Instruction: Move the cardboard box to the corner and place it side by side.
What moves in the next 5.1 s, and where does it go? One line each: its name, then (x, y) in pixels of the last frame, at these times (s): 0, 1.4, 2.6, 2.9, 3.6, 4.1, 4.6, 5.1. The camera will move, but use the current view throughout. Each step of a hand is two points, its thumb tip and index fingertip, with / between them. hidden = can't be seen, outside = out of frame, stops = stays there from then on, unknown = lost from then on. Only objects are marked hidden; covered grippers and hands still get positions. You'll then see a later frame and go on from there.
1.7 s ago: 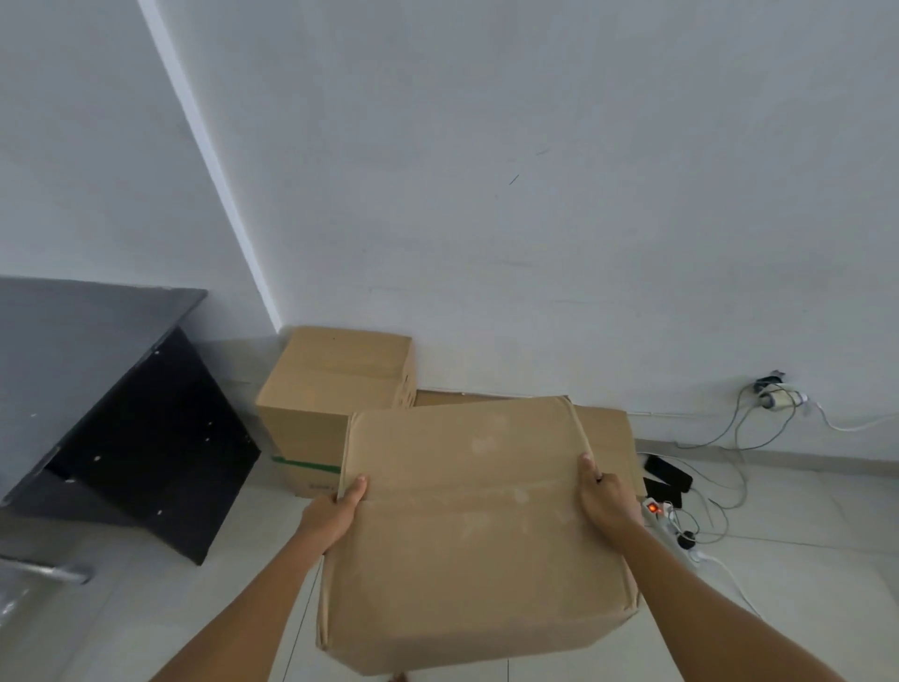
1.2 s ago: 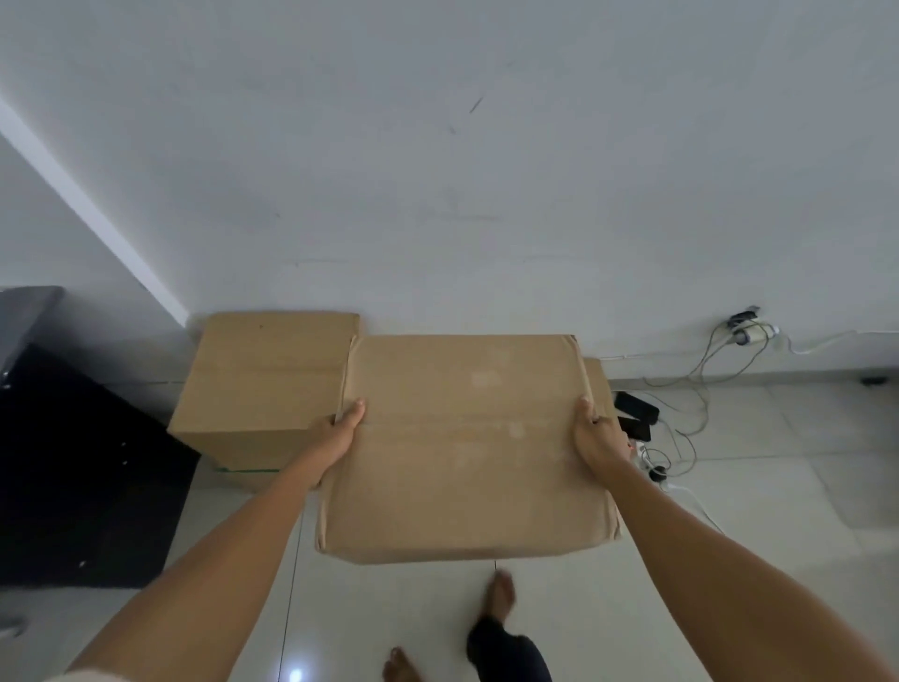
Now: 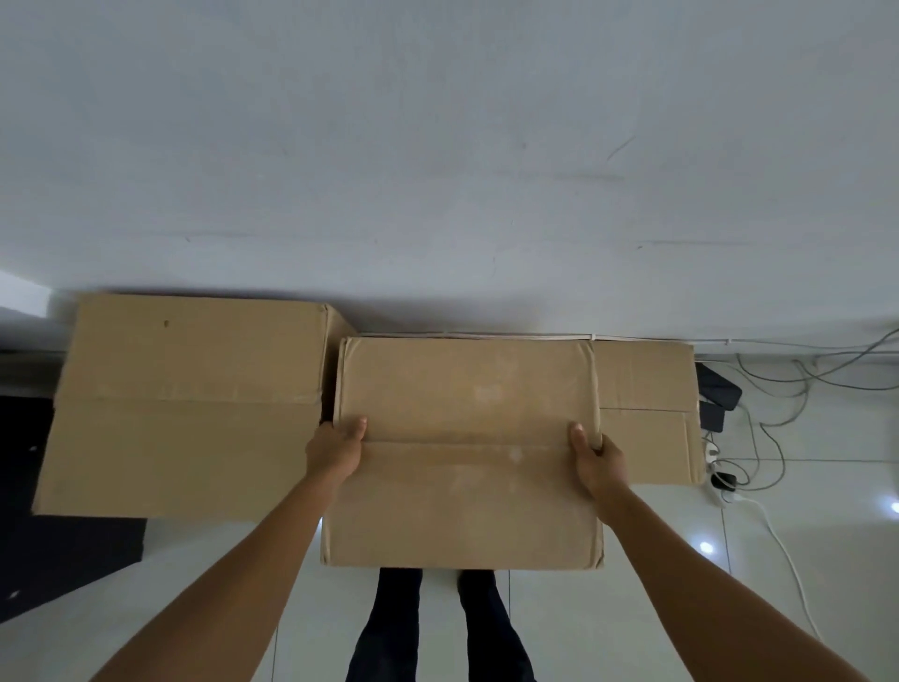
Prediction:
cardboard box with pale scuff marks: (466, 450) (470, 417) (436, 377) (436, 377) (436, 377) (436, 377) hidden hidden
left hand: (361, 415)/(334, 430) (342, 435)/(306, 380) (270, 417)/(240, 377) (208, 431)/(174, 377) outside unknown
right hand: (576, 423)/(576, 436) (571, 386)/(566, 404) (374, 327)/(418, 281) (359, 362)/(411, 299) outside unknown

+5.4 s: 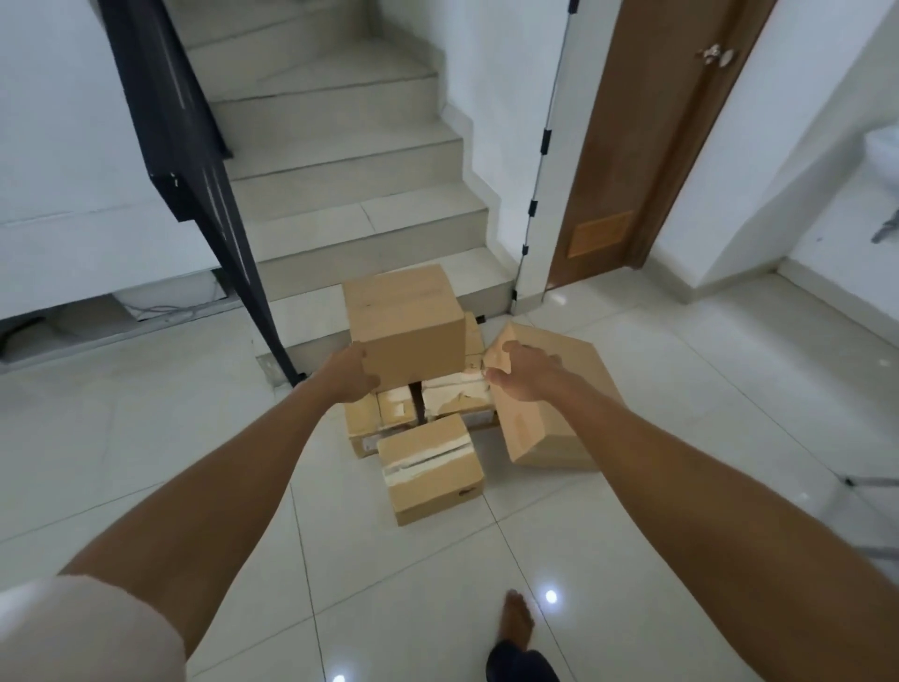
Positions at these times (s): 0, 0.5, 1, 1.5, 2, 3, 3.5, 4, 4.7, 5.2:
plain cardboard box with clear tape: (405, 323) (405, 323) (405, 323) (405, 323) (405, 323) (412, 334) (416, 306) (451, 274) (585, 346) (660, 484)
left hand: (376, 378)/(361, 352) (373, 321)/(357, 310) (343, 268)/(332, 263) (348, 250)/(338, 249) (361, 291)/(347, 297) (362, 299)/(355, 324) (356, 260)/(342, 281) (386, 195)/(379, 225) (547, 228)/(535, 260) (651, 340)/(628, 354)
right hand: (485, 368)/(507, 349) (489, 280)/(500, 269) (449, 245)/(462, 243) (443, 225)/(456, 228) (452, 267)/(467, 268) (446, 274)/(466, 297) (458, 245)/(476, 271) (516, 213)/(535, 255) (726, 319)/(724, 377) (871, 602)/(828, 670)

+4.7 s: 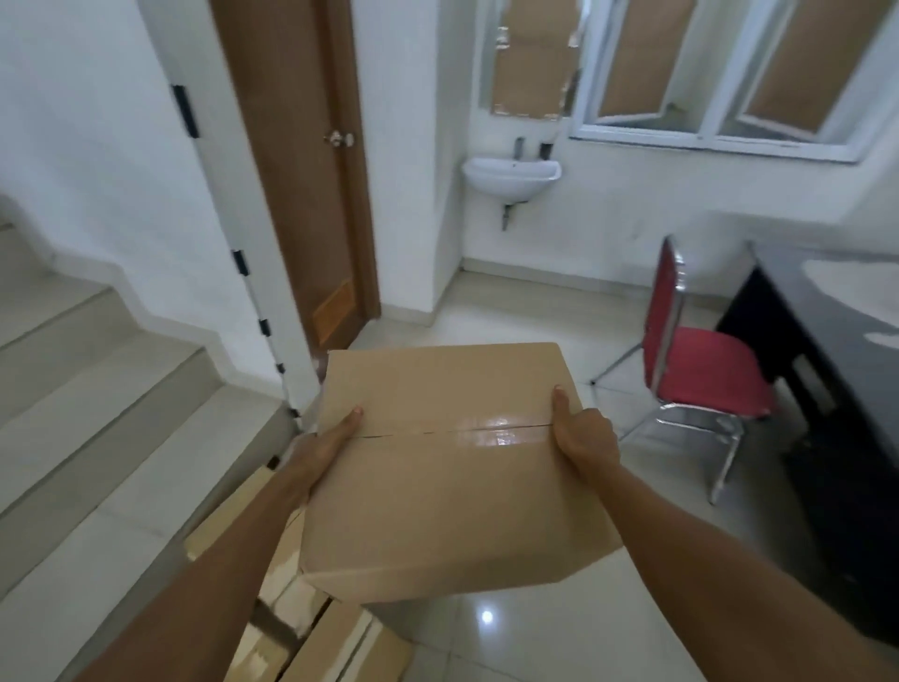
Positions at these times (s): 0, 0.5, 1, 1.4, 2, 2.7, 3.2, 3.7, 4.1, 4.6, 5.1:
plain cardboard box with clear tape: (452, 464) (610, 548) outside outside hidden hidden hidden hidden hidden hidden hidden
left hand: (367, 404)/(359, 428) (547, 455)/(519, 466) outside outside unknown
right hand: (561, 387)/(578, 424) (829, 561)/(823, 611) outside unknown

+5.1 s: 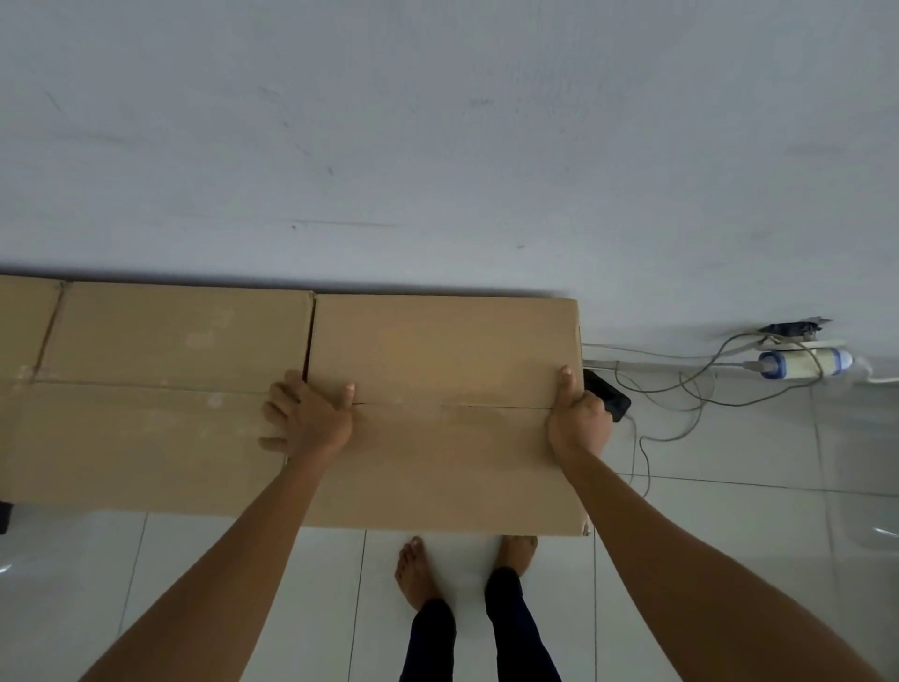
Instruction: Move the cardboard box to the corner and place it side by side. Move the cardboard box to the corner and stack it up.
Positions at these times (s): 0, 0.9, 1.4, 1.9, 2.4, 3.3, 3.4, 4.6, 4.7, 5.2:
left hand: (348, 384)/(285, 374) (349, 379)/(290, 370) (285, 398)/(239, 377) outside unknown
right hand: (573, 367)/(564, 401) (549, 376)/(570, 402) (531, 371)/(583, 366) (290, 231)/(389, 196) unknown

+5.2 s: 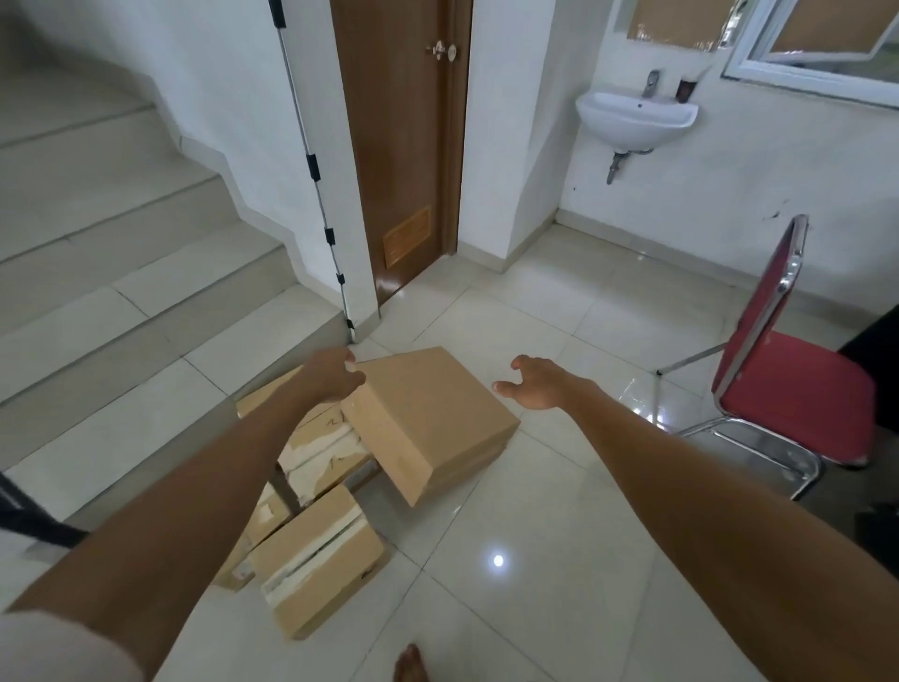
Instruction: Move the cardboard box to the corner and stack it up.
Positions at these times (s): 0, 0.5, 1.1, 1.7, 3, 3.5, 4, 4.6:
large flat cardboard box: (428, 419) (428, 419) (428, 419) (433, 414) (498, 319) (589, 381) (749, 640) outside
left hand: (364, 372)/(348, 356) (373, 316)/(359, 310) (374, 346)/(363, 352) (384, 412)/(382, 433) (427, 290)/(435, 295) (535, 312)/(530, 320) (699, 491)/(693, 486) outside
right hand: (494, 382)/(516, 360) (486, 304)/(501, 298) (463, 309)/(475, 312) (482, 383)/(498, 386) (569, 297)/(583, 316) (715, 412)/(730, 454) outside unknown

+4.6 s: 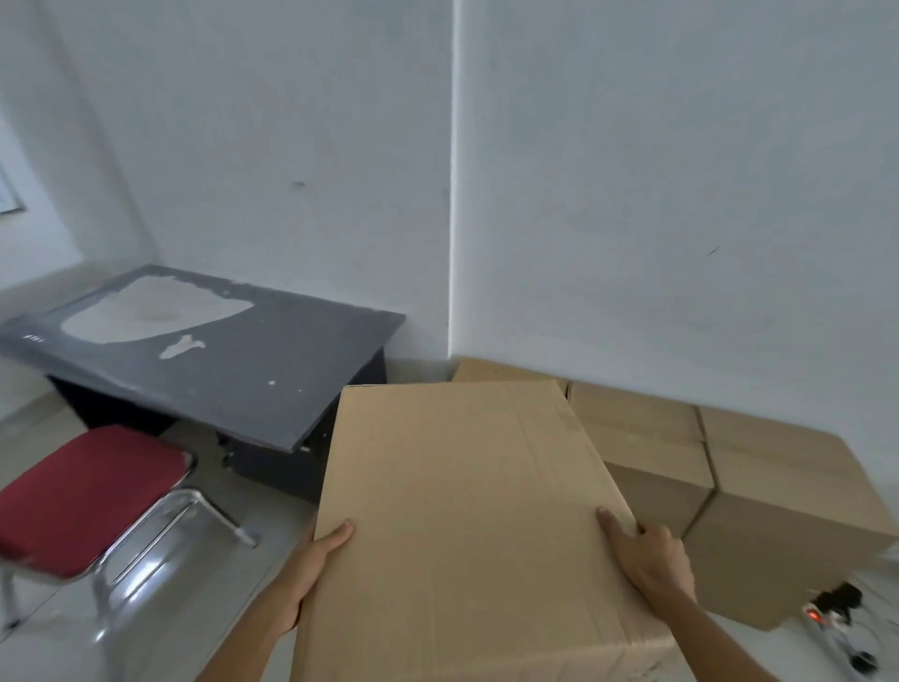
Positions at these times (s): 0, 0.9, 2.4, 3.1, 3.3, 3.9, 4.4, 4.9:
large flat cardboard box: (471, 534) (505, 387) (497, 369) (495, 372) (496, 371) (495, 338) (503, 307) (506, 296)
left hand: (359, 524)/(355, 521) (434, 375)/(423, 377) (414, 357)/(418, 384) (416, 370)/(414, 390) (416, 370)/(410, 389) (407, 296)/(419, 304) (439, 264)/(420, 261) (462, 261)/(453, 251)
right hand: (601, 507)/(631, 538) (594, 394)/(601, 424) (578, 389)/(566, 413) (575, 390)/(578, 430) (574, 399)/(572, 429) (581, 318)/(586, 335) (584, 286)/(603, 278) (566, 272)/(594, 262)

